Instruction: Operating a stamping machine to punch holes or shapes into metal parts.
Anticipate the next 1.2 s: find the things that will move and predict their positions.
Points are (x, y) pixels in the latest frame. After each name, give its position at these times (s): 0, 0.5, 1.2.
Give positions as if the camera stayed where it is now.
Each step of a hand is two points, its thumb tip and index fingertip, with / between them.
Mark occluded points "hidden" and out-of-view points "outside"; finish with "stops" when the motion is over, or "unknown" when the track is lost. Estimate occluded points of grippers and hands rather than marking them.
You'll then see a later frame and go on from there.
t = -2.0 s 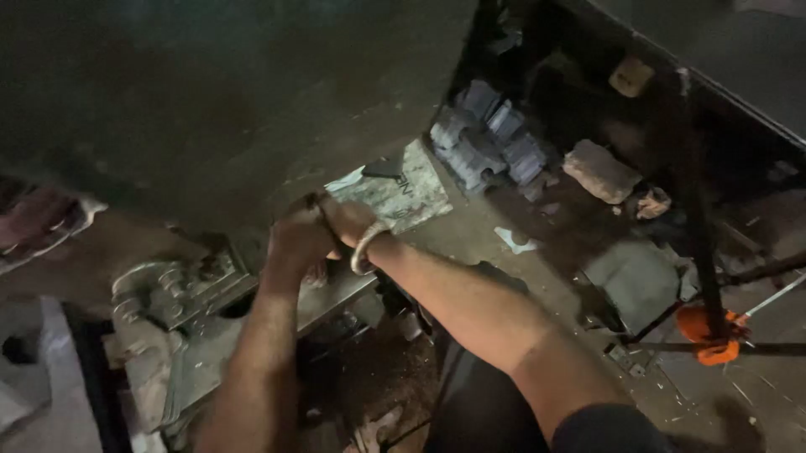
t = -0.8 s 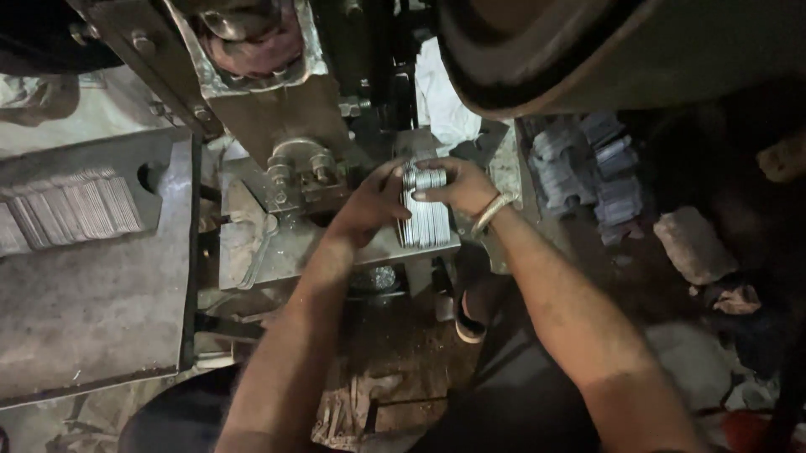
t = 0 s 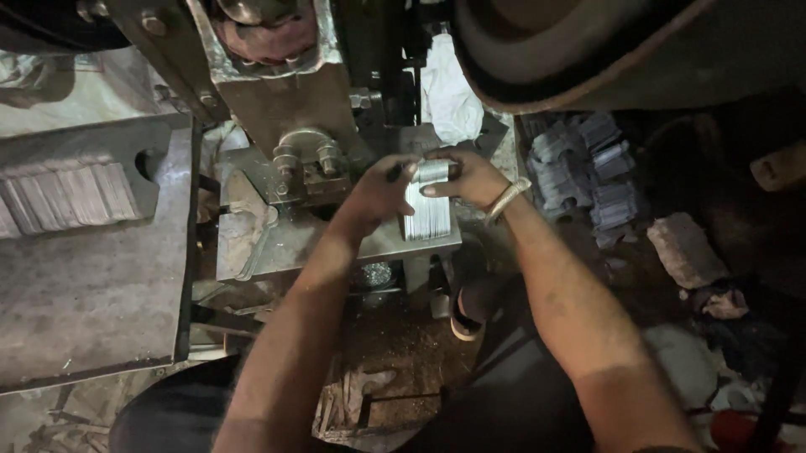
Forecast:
stack of punched metal plates: (428, 201) (424, 203) (414, 180)
left hand: (418, 169)/(415, 161) (419, 180)/(413, 160) (386, 185)/(389, 153)
right hand: (428, 192)/(427, 157) (418, 193)/(423, 156) (389, 176)/(429, 159)

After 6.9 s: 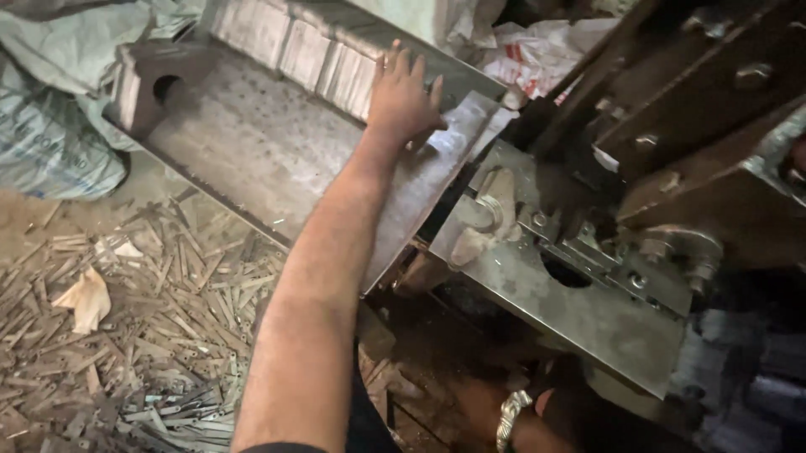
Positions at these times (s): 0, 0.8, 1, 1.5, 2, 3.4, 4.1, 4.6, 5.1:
stack of metal blanks: (409, 111) (437, 129) (427, 187) (409, 212) (379, 227) (441, 204) (537, 219) (565, 269) (565, 269)
left hand: (444, 87)/(420, 54) (450, 139)/(417, 108) (431, 196)/(403, 161) (407, 224)/(398, 170) (402, 204)/(411, 193) (481, 204)/(476, 163) (532, 253)/(536, 238) (511, 258)/(515, 241) (550, 330)/(578, 320)
right hand: outside/(435, 443) (444, 426)/(441, 391) (435, 417)/(435, 384) (409, 225)/(430, 199) (397, 221)/(417, 195) (494, 204)/(479, 208) (539, 261)/(527, 270) (564, 324)/(569, 325) (636, 325)/(636, 333)

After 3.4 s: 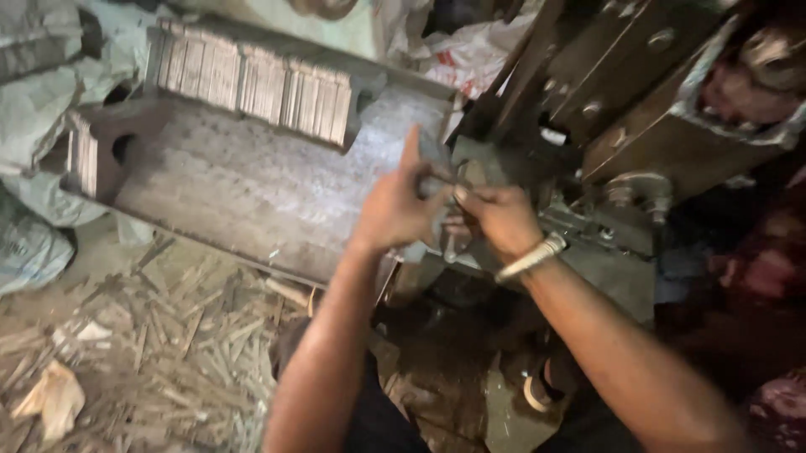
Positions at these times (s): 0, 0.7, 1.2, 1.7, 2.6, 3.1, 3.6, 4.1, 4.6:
stack of metal blanks: (422, 195) (498, 195) (528, 217) stops
flat notched metal plate: hidden hidden hidden (568, 245) (568, 263) (578, 259) (558, 291) (504, 286) (469, 271)
left hand: (452, 191)/(439, 159) (501, 229)/(501, 215) (486, 234)/(485, 219) (533, 281)/(552, 268) (553, 309)/(562, 289) (565, 307)/(572, 288) (532, 262)/(523, 228) (444, 229)/(460, 201) (459, 260)/(484, 219)
right hand: (460, 192)/(449, 200) (508, 237)/(500, 247) (542, 280)/(546, 281) (598, 266)/(599, 274) (590, 271)/(585, 265) (571, 310)/(566, 269) (558, 285)/(556, 291) (505, 274)/(497, 279) (494, 262)/(476, 258)

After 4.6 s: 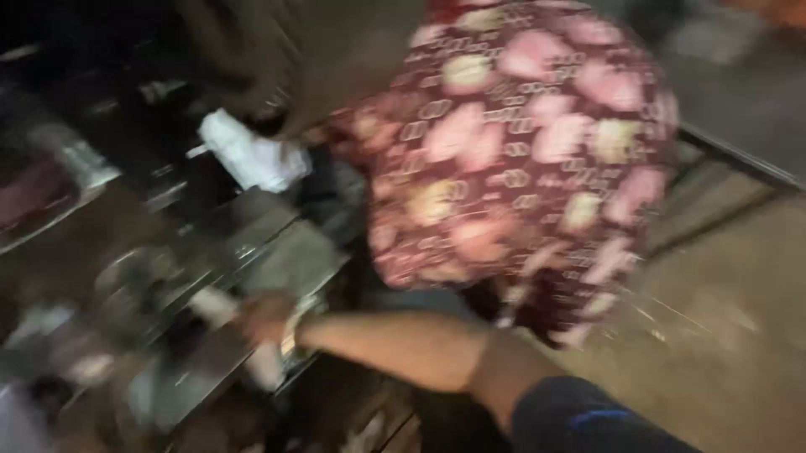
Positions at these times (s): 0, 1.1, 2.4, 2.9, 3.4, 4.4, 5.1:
flat notched metal plate: (239, 330) (274, 284) (322, 203) (296, 211) (296, 211) (296, 211) hidden
flat notched metal plate: hidden hidden (256, 267) (248, 268) (279, 279) (297, 304) (321, 204)
flat notched metal plate: hidden hidden hidden hidden hidden (232, 288) (244, 268)
left hand: (157, 381)/(137, 328) (161, 331)/(142, 310) (294, 301)/(276, 280) (291, 302)/(272, 277) (137, 331)/(110, 322) (263, 329)/(254, 305) (288, 301)/(273, 282)
right hand: (258, 295)/(244, 307) (269, 253)/(269, 265) (316, 189)/(331, 185) (301, 272)/(264, 266) (273, 258)/(276, 271) (283, 254)/(283, 259) (313, 189)/(321, 181)

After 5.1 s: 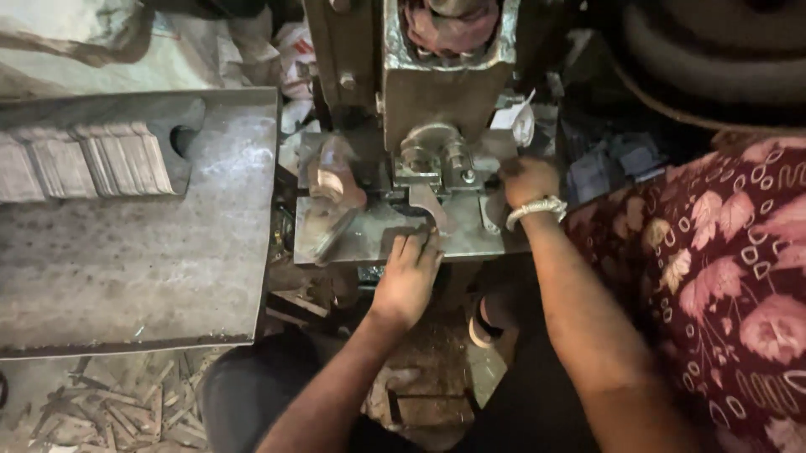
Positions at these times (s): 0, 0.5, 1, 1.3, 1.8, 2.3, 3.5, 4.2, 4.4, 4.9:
flat notched metal plate: (429, 210) (434, 211) (439, 233) (432, 232) (422, 245) (515, 207) (504, 191) (504, 191) (504, 191) hidden
flat notched metal plate: hidden hidden hidden hidden (392, 249) (451, 231) (435, 264) (410, 242) (418, 254) (506, 210)
flat notched metal plate: hidden hidden hidden hidden hidden hidden hidden hidden (372, 206) (435, 214)
left hand: (440, 260)/(438, 235) (442, 263)/(442, 237) (339, 224)/(329, 196) (351, 228)/(337, 202) (386, 264)/(391, 233) (444, 263)/(443, 238) (348, 231)/(339, 198) (343, 226)/(339, 203) (377, 251)/(382, 222) (440, 261)/(439, 236)
right hand: (500, 170)/(510, 168) (458, 255)/(432, 226) (446, 215)/(437, 228) (441, 209)/(432, 220) (437, 212)/(433, 217) (532, 190)/(540, 192) (443, 246)/(442, 254) (436, 209)/(428, 221) (441, 211)/(436, 217) (527, 192)/(531, 191)

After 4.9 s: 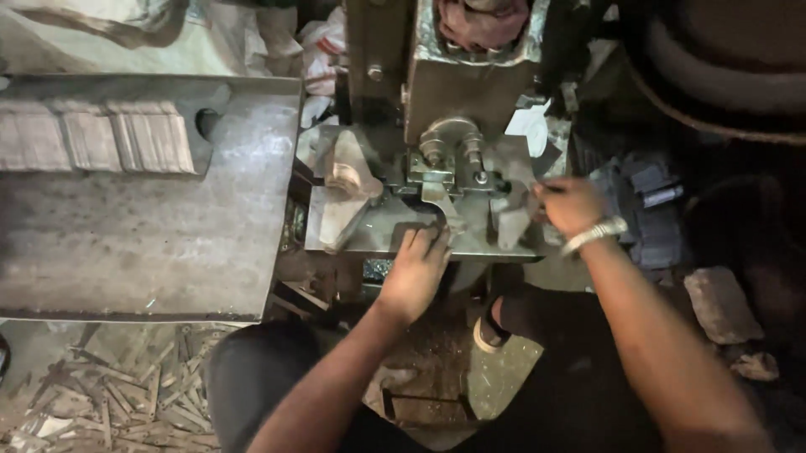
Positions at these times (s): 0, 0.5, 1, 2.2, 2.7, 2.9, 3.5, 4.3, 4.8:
flat notched metal plate: (514, 201) (533, 157) (533, 157) (533, 157) hidden hidden hidden hidden hidden
flat notched metal plate: (442, 208) (453, 215) (436, 208) (429, 256) (510, 206) (507, 211) (509, 190) stops
flat notched metal plate: hidden hidden hidden (436, 215) (446, 215) (448, 212) (437, 206) (433, 228) (429, 258)
left hand: (447, 255)/(446, 230) (450, 259)/(447, 230) (445, 269)/(440, 244) (420, 265)/(430, 235) (450, 260)/(447, 230) (452, 261)/(450, 230) (443, 261)/(443, 234) (353, 217)/(342, 196) (418, 265)/(425, 237)
right hand: (534, 190)/(538, 189) (499, 187)/(502, 176) (449, 252)/(438, 230) (447, 210)/(442, 218) (525, 177)/(532, 173) (521, 177)/(528, 171) (456, 251)/(436, 217) (442, 204)/(434, 215) (444, 210)/(440, 217)

